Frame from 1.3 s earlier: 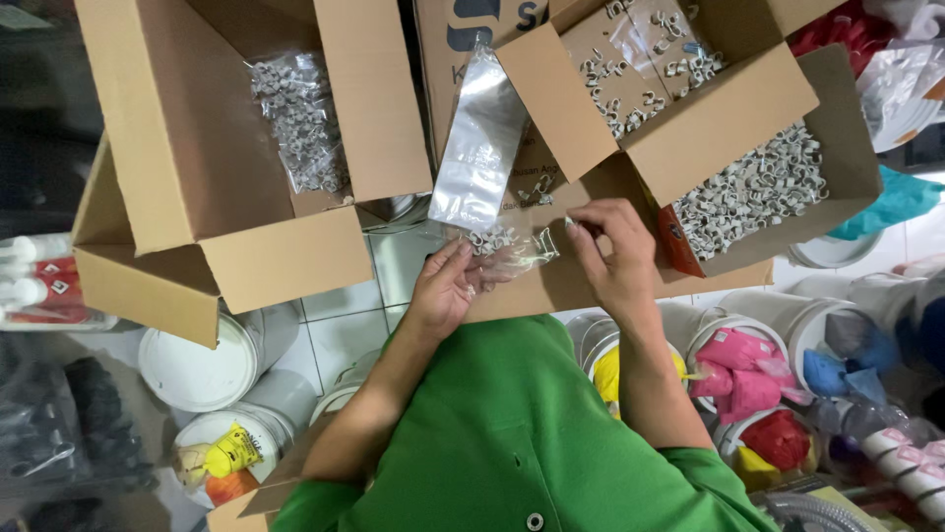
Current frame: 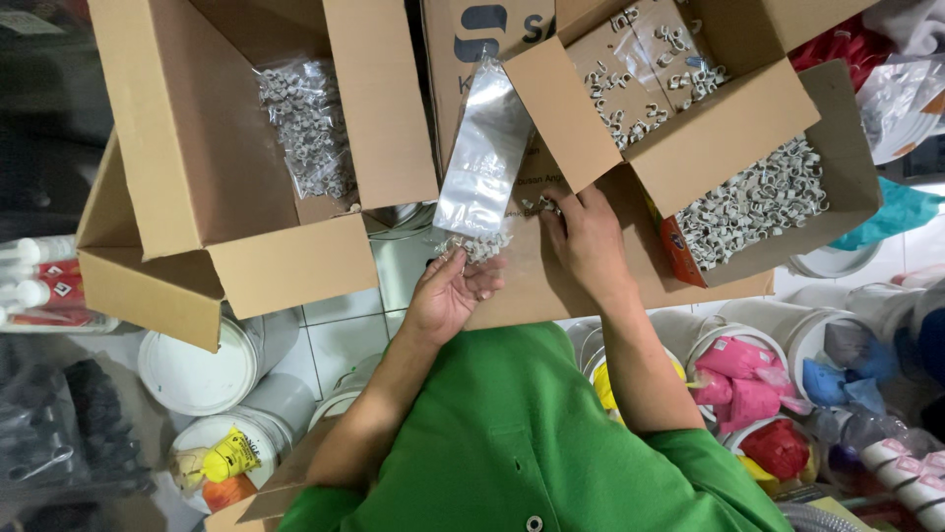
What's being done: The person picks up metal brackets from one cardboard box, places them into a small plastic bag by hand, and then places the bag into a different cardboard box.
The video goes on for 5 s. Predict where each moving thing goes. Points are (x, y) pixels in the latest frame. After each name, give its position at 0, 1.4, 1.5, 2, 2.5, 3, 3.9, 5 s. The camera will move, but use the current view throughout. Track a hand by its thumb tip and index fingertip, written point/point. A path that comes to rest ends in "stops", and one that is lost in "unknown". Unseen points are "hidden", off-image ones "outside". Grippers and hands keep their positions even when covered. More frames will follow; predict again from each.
small plastic bag of brackets: (480, 245) (477, 246) (474, 247) (485, 245) (478, 245) (495, 243) (500, 253) (501, 244)
left hand: (455, 252)/(479, 246) (452, 249)/(477, 242) (447, 249)/(472, 241) (453, 251)/(475, 240) (454, 249)/(477, 237) (471, 265)/(485, 234) (481, 254)/(484, 243) (482, 256)/(483, 236)
right hand: (545, 216)/(549, 194) (569, 216)/(567, 206) (564, 210)/(561, 192) (555, 213)/(558, 202) (555, 250)/(566, 219) (537, 243)/(540, 237) (521, 249)/(523, 244) (525, 253)/(521, 230)

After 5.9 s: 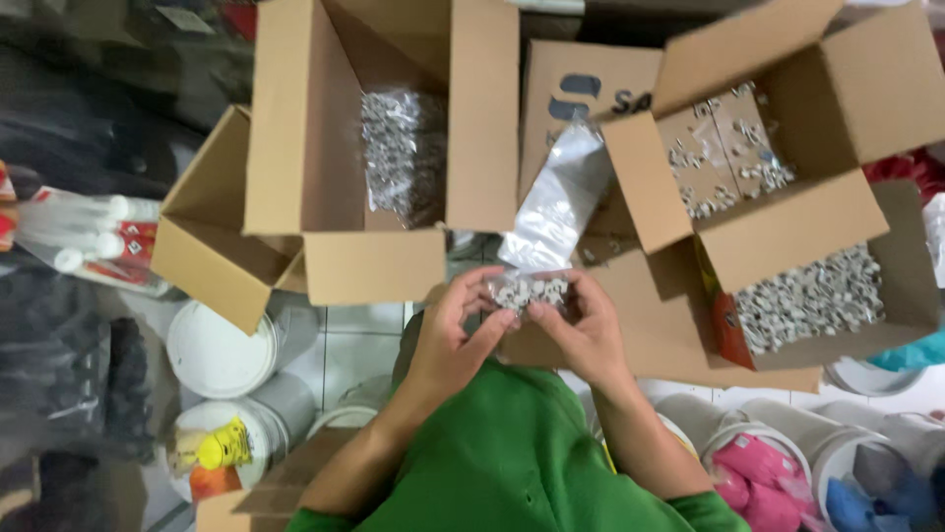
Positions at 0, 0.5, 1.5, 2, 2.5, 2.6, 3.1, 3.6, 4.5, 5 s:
small plastic bag of brackets: (529, 291) (514, 194) (375, 73) (418, 87) (412, 113) (414, 115) hidden hidden hidden hidden
stack of clear plastic bags: (558, 199) (558, 199) (558, 199) (558, 199) (558, 199) (558, 199) (558, 199) (558, 199) (551, 179) (552, 251)
left hand: (508, 313)/(503, 268) (333, 228)/(321, 188) (313, 184)/(315, 150) (314, 182)/(313, 148) (311, 181)/(315, 154) (311, 183)/(316, 156) (310, 179)/(309, 149) (292, 225)/(294, 191) (542, 252)/(525, 182) (526, 323)/(516, 257)
right hand: (536, 309)/(543, 282) (522, 206)/(527, 181) (381, 71)/(389, 75) (422, 81)/(420, 82) (435, 99)/(424, 86) (436, 98)/(427, 86) (393, 33)/(420, 33) (510, 244)/(522, 219) (585, 296)/(596, 271) (612, 225)/(607, 205)

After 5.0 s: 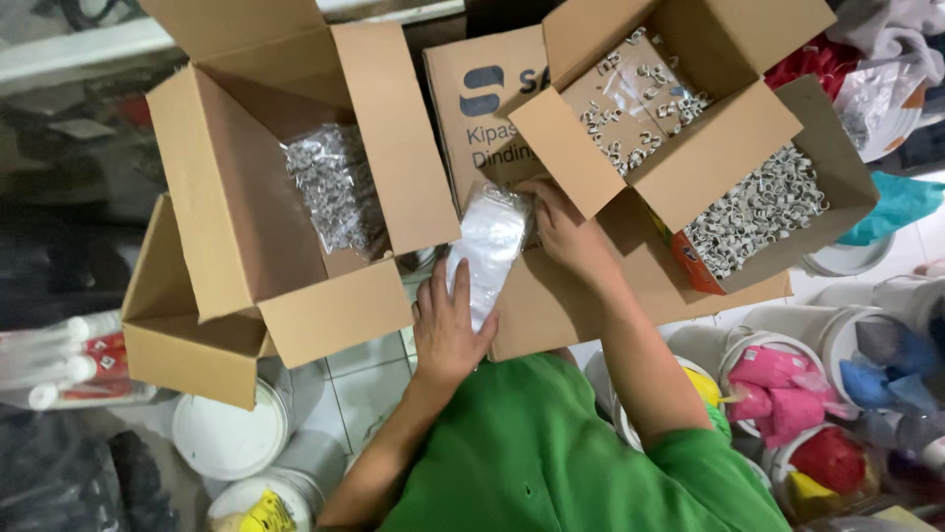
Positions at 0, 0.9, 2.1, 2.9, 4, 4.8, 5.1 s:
stack of clear plastic bags: (487, 248) (487, 246) (498, 207) stops
small clear plastic bag: hidden hidden (559, 281) (539, 270) (575, 261) (583, 251) (583, 251)
left hand: (494, 317)/(463, 262) (498, 309)/(463, 255) (555, 339)/(541, 268) (541, 270)/(533, 273) (582, 253)/(572, 253) stops
right hand: (539, 203)/(528, 186) (506, 191)/(508, 186) (601, 259)/(606, 240) (647, 72)/(634, 30) (583, 142)/(563, 112) (581, 154)/(590, 123) (583, 160)/(561, 144)

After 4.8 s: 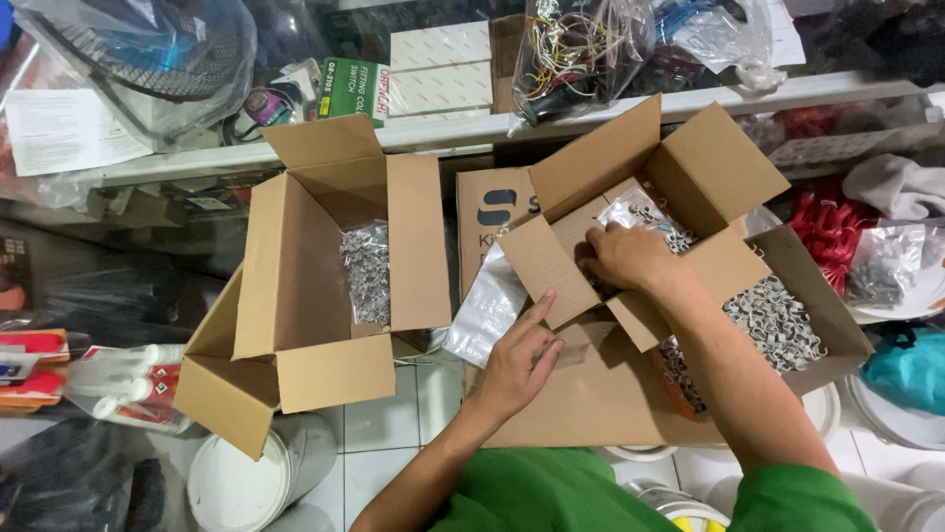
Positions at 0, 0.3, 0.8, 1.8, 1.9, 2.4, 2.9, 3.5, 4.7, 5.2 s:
small clear plastic bag: (561, 349) (562, 349) (560, 351) (564, 349) (565, 350) (563, 338) (561, 333) (559, 329) (500, 372) (509, 364)
left hand: (559, 346)/(548, 347) (558, 344)/(547, 346) (557, 342)/(546, 345) (557, 342)/(546, 345) (557, 342)/(547, 346) (557, 336)/(547, 340) (555, 330)/(546, 334) (552, 330)/(544, 332) (474, 371)/(478, 370) (477, 365)/(488, 364)
right hand: (584, 265)/(596, 240) (584, 270)/(568, 254) (582, 278)/(573, 272) (578, 281)/(573, 281) (579, 280)/(573, 280) (579, 274)/(572, 275) (568, 263)/(568, 267) (567, 255)/(567, 256) (536, 357)/(552, 361) (536, 340)/(535, 318)

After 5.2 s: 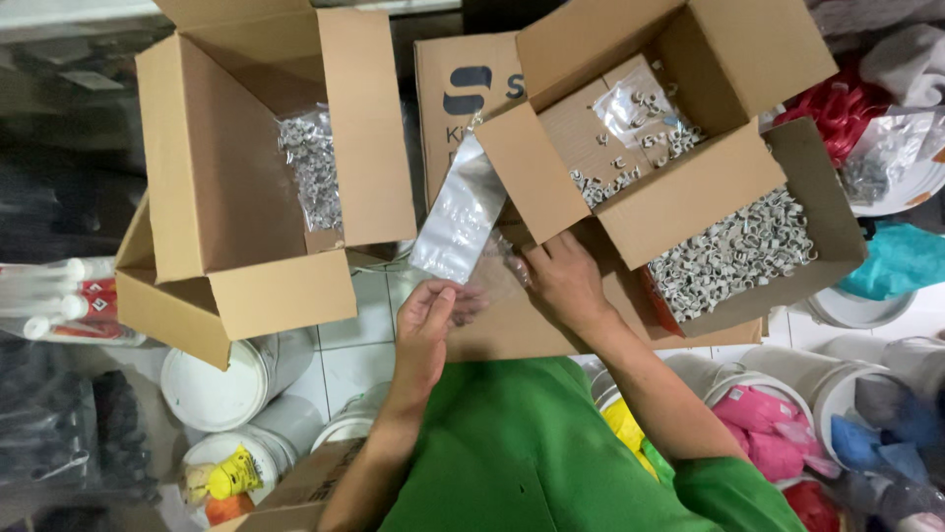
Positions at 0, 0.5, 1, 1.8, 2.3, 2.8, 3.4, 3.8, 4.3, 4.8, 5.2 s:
small clear plastic bag: (484, 288) (486, 287) (486, 291) (481, 297) (476, 303) (474, 300) (473, 303) (480, 312) (482, 304) (491, 303) (502, 291)
left hand: (448, 290)/(461, 288) (451, 289)/(462, 286) (471, 299)/(478, 299) (468, 295)/(480, 288) (478, 305)/(470, 308) (476, 308)/(479, 304) (489, 313)/(479, 312) (497, 320)/(481, 329) (481, 313)/(473, 285) (486, 309)/(483, 291) (513, 323)/(466, 277)
right hand: (515, 261)/(515, 237) (526, 282)/(528, 265) (502, 299)/(519, 261) (494, 296)/(492, 271) (490, 318)/(477, 286) (492, 316)/(490, 290) (496, 315)/(494, 293) (497, 318)/(493, 302) (494, 307)/(493, 297) (499, 307)/(495, 292) (515, 277)/(517, 275)

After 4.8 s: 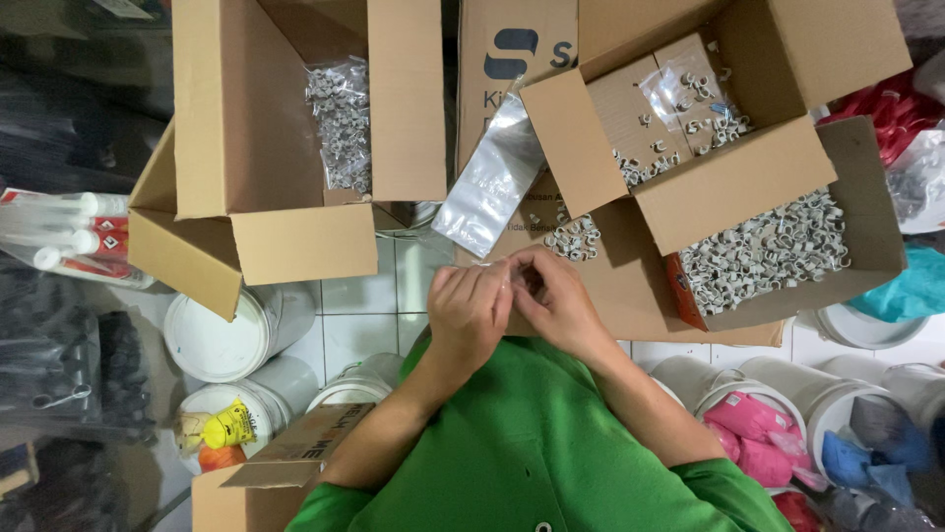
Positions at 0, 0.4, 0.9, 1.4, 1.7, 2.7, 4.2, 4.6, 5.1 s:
small clear plastic bag: (511, 275) (522, 265) (512, 264) (505, 261) (500, 276) (495, 290) (498, 282) (512, 281) (512, 279)
left hand: (506, 280)/(506, 262) (534, 297)/(495, 242) (508, 273)/(496, 227) (512, 280)/(488, 228) (502, 289)/(491, 235) (490, 319)/(498, 269) (503, 292)/(485, 246) (512, 287)/(495, 249) (516, 291)/(497, 250)
right hand: (517, 281)/(516, 265) (538, 253)/(540, 251) (532, 260)/(538, 249) (514, 272)/(521, 263) (520, 288)/(521, 278) (523, 273)/(515, 260) (544, 230)/(547, 218) (534, 273)/(532, 258) (533, 280)/(531, 264)

